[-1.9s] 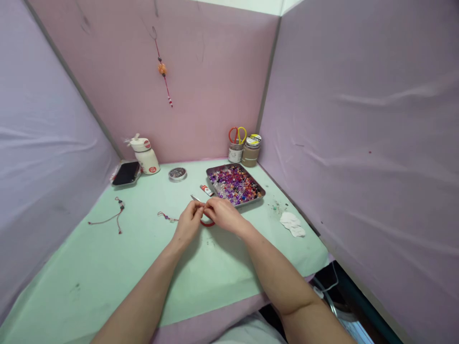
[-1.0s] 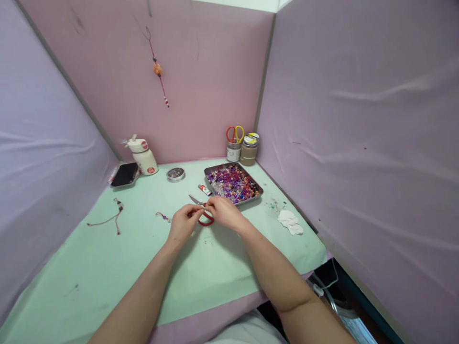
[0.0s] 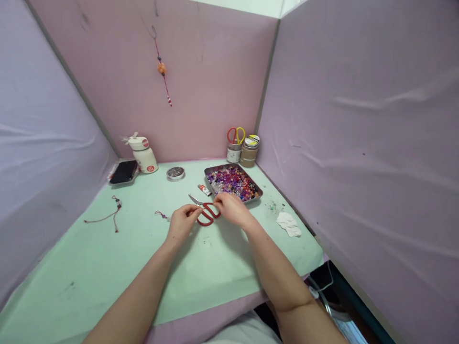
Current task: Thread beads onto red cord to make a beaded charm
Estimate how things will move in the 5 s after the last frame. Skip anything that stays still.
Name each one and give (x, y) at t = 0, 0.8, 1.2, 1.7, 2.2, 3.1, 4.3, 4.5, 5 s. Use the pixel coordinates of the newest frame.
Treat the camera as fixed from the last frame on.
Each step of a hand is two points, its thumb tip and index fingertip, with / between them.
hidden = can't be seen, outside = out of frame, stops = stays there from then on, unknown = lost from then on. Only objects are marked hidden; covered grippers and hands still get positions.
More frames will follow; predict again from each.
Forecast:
right hand: (217, 203)/(215, 208) (235, 183)/(231, 185) (231, 183)/(228, 184) (224, 187)/(221, 191) (218, 188)/(215, 189) (213, 199)/(213, 197) (227, 193)/(227, 196) (228, 194)/(227, 197) (223, 191)/(217, 189)

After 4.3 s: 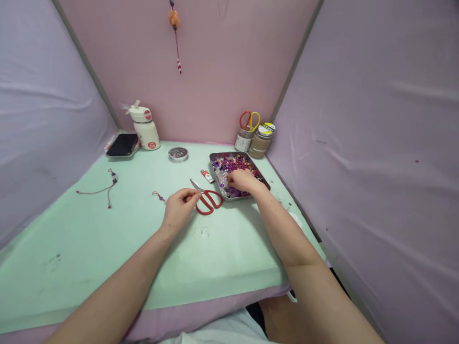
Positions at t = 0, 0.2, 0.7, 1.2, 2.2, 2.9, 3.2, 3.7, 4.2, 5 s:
small purple bead: hidden hidden (223, 174) (210, 189) (204, 193) stops
right hand: (231, 183)/(230, 185) (232, 184)/(230, 187) (228, 180)/(222, 177) (212, 189)/(213, 186) (206, 195)/(209, 191) (206, 196)/(209, 191) (206, 195)/(209, 191) (206, 197)/(208, 192) stops

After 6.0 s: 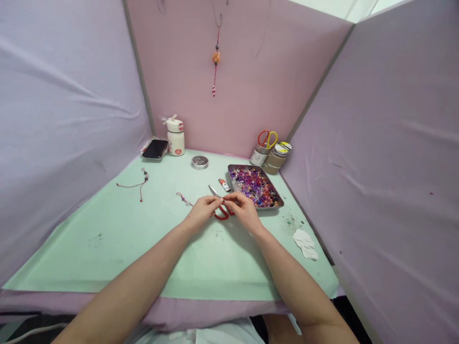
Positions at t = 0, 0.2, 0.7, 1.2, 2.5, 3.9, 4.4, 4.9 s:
left hand: (226, 199)/(225, 206) (226, 198)/(223, 206) (222, 195)/(225, 197) (223, 196)/(221, 200) (230, 205)/(228, 209) (220, 195)/(220, 195) (224, 199)/(223, 199) (227, 201)/(225, 202)

